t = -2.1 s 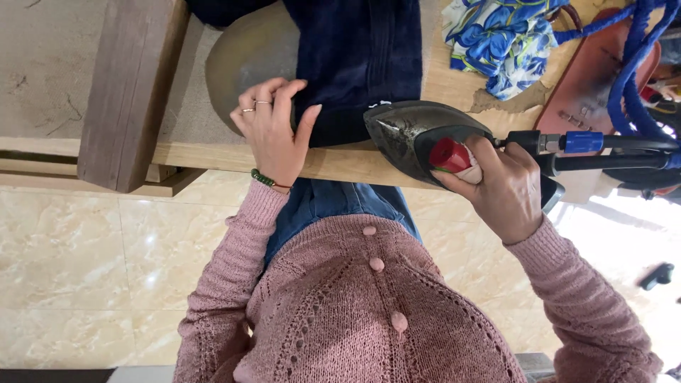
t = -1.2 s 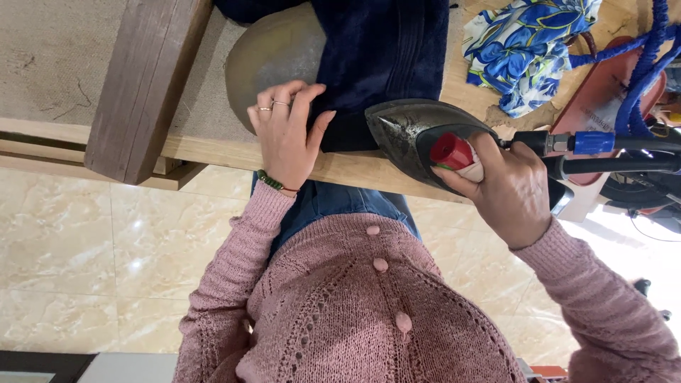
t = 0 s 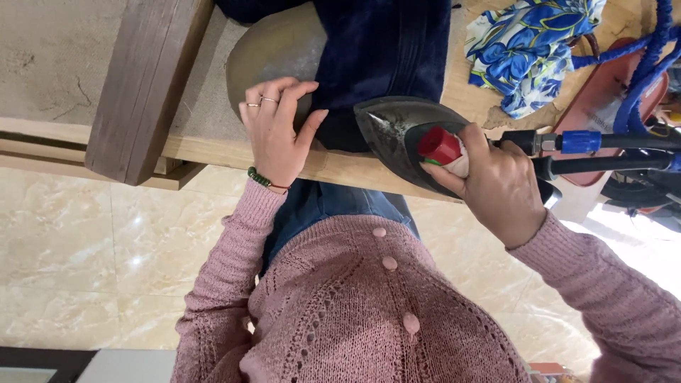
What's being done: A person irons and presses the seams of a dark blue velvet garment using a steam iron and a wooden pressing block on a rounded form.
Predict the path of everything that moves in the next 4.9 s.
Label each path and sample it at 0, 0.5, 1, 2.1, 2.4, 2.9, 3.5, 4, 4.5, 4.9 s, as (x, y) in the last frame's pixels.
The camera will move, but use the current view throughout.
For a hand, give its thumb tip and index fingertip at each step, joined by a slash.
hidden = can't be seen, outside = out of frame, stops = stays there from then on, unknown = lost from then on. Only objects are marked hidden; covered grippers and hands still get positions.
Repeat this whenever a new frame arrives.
steam iron with red handle: (442, 146) (444, 146) (448, 146) (455, 140) (443, 141) (434, 144) (438, 142) (468, 140) (489, 136) (542, 159)
wooden pressing block: (148, 77) (148, 77) (148, 77) (148, 77) (148, 77) (149, 75) (149, 82) (150, 83) (152, 75) (302, 123)
left hand: (327, 107)/(315, 87) (326, 107)/(316, 87) (141, 88)/(154, 76) (178, 104)/(109, 66) (323, 119)/(278, 74) (169, 99)/(89, 74) (184, 98)/(91, 71) (191, 81)/(98, 49) (187, 88)/(98, 52) (312, 177)/(239, 112)
right hand: (426, 165)/(467, 147) (428, 164)/(471, 145) (433, 166)/(474, 137) (445, 174)/(481, 140) (431, 174)/(465, 142) (419, 169)/(457, 137) (419, 185)/(463, 139) (456, 173)/(501, 128) (483, 163)/(526, 129) (547, 163)/(585, 152)

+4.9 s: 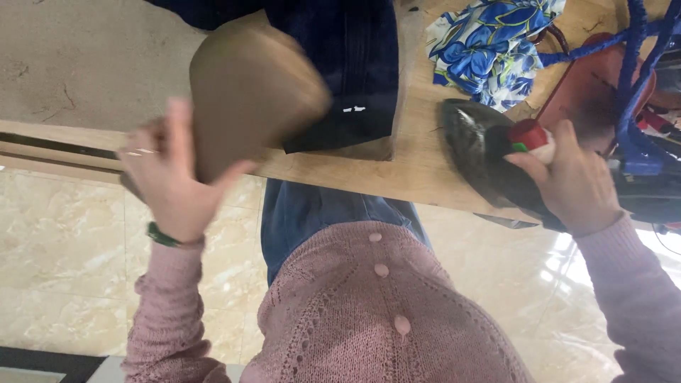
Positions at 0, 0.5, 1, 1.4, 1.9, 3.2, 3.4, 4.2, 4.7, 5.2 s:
steam iron with red handle: (519, 160) (585, 143) (591, 141) (583, 148) (583, 148) (583, 148) (583, 148) (583, 148) (583, 144) (547, 158)
wooden pressing block: (234, 112) (368, 122) (282, 90) (85, 61) (84, 71) (89, 95) stops
dark blue velvet garment: (346, 53) (346, 53) (346, 53) (346, 53) (330, 31) (208, 51) (213, 58) (313, 32) (327, 44) (332, 49)
left hand: (259, 168)/(176, 103) (375, 157)/(404, 91) (308, 129)/(282, 64) (125, 77)/(49, 40) (132, 82)/(63, 36) (149, 122)/(167, 94) (158, 103)/(159, 89) (341, 163)/(349, 135) (346, 165)/(339, 134) (347, 134)/(338, 137)
right hand: (510, 158)/(551, 147) (604, 120)/(621, 119) (619, 114)/(649, 78) (439, 128)/(442, 106) (395, 92)/(398, 82) (504, 135)/(561, 110) (288, 80)/(296, 55) (364, 121)/(350, 91) (582, 115)/(650, 90) (545, 160)/(570, 147)

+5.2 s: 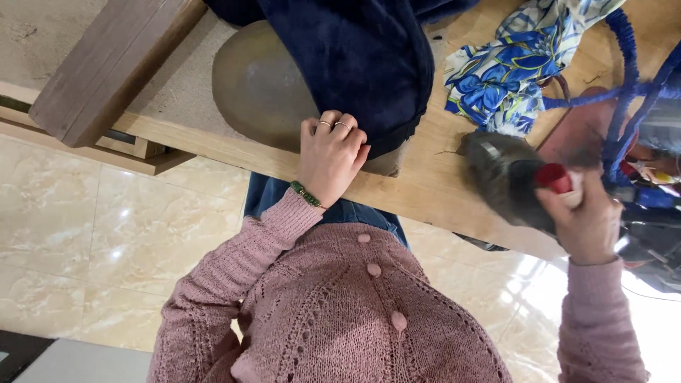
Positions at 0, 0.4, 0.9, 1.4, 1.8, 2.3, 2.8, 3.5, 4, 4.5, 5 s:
steam iron with red handle: (541, 189) (464, 171) (458, 162) (452, 160) (450, 163) (446, 170) (442, 166) (442, 168) (442, 165) (461, 167) (526, 192)
wooden pressing block: (119, 59) (119, 59) (119, 59) (119, 59) (119, 59) (119, 59) (119, 59) (115, 62) (266, 167) (270, 165) (321, 183)
dark blue velvet garment: (364, 59) (364, 64) (366, 68) (366, 71) (367, 74) (366, 76) (368, 69) stops
left hand: (365, 142)/(357, 144) (354, 136)/(354, 136) (346, 140)/(344, 138) (341, 141)/(343, 138) (336, 139)/(343, 137) (333, 144)/(339, 139) (318, 130)/(326, 126) (158, 84)/(99, 18) (280, 182)/(276, 152) (284, 183)/(272, 150) (309, 190)/(344, 180)
right hand: (542, 191)/(566, 183) (447, 198)/(479, 175) (446, 193)/(472, 169) (440, 187)/(467, 162) (433, 188)/(463, 164) (432, 185)/(457, 167) (428, 184)/(456, 166) (424, 181)/(463, 146) (423, 184)/(461, 157) (444, 180)/(483, 166) (523, 187)/(554, 187)

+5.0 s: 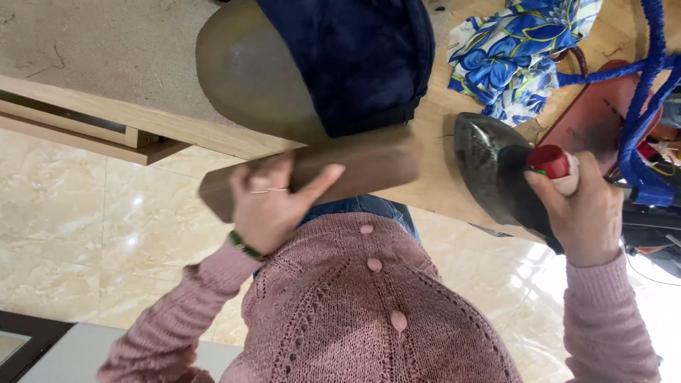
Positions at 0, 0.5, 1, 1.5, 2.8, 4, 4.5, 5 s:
steam iron with red handle: (532, 179) (586, 162) (589, 164) (589, 164) (589, 164) (589, 164) (584, 157) (491, 174)
wooden pressing block: (311, 172) (329, 156) (294, 134) (103, 33) (98, 53) stops
dark blue velvet garment: (358, 53) (358, 53) (358, 53) (337, 31) (351, 19) (351, 24) (349, 24) (354, 30)
left hand: (300, 180)/(335, 169) (315, 158)/(357, 140) (309, 170)/(294, 121) (151, 64)/(94, 1) outside (357, 147)/(359, 117) (360, 146)/(353, 112) (354, 151)/(351, 118)
right hand: (529, 173)/(563, 173) (589, 142)/(616, 142) (502, 86)/(530, 38) outside/(407, 5) outside (369, 103)/(375, 97) (605, 146)/(621, 160) (501, 176)/(514, 176)

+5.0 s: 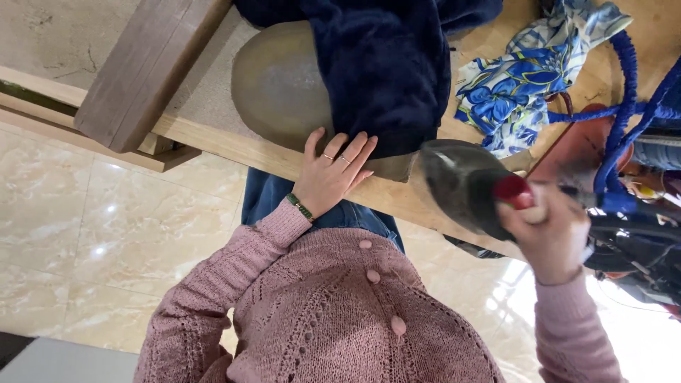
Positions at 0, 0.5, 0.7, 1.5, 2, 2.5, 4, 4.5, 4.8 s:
steam iron with red handle: (500, 197) (461, 170) (452, 164) (455, 165) (456, 166) (455, 170) (455, 166) (466, 171) (474, 171)
wooden pressing block: (154, 62) (154, 62) (154, 62) (154, 62) (154, 62) (154, 62) (156, 62) (170, 77) (317, 171)
left hand: (372, 169)/(374, 139) (370, 166)/(370, 139) (367, 163)/(369, 138) (538, 250)/(566, 262) (525, 251)/(545, 269) (216, 72)/(116, 17) (189, 78)/(111, 33) (211, 90)/(140, 46) (299, 175)/(334, 159)
right hand: (506, 199)/(518, 200) (449, 185)/(492, 186) (442, 180)/(473, 167) (445, 179)/(481, 159) (446, 180)/(483, 159) (447, 183)/(482, 154) (444, 182)/(484, 155) (456, 181)/(495, 155) (464, 180)/(504, 161)

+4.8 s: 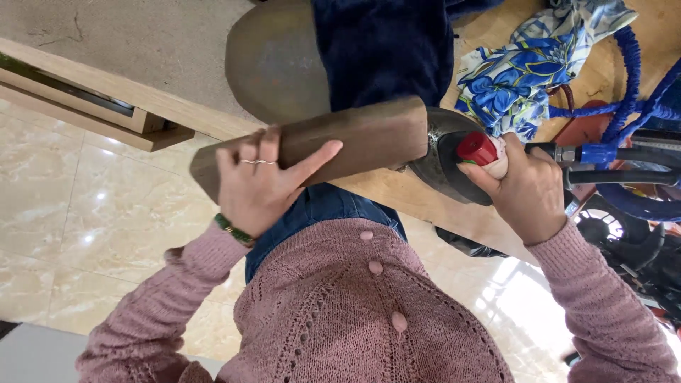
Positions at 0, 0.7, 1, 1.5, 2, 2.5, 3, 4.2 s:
steam iron with red handle: (472, 157) (481, 158) (518, 171) (579, 184) (593, 191) stops
wooden pressing block: (311, 147) (310, 139) (308, 137) (296, 130) (139, 18) (127, 16) stops
dark blue velvet garment: (385, 49) (385, 49) (385, 49) (385, 49) (385, 49) (385, 34) (367, 2) outside
left hand: (293, 155)/(329, 137) (308, 163)/(332, 117) (308, 165)/(331, 118) (304, 169)/(290, 114) (166, 53)/outside (349, 144)/(376, 132) (344, 64)/(347, 82) (375, 64)/(371, 15)
right hand: (462, 167)/(503, 149) (470, 168)/(510, 146) (520, 172)/(542, 165) (617, 161)/(607, 181) (534, 154)/(563, 136) (423, 132)/(435, 105) (447, 125)/(445, 107) (408, 109)/(425, 80)

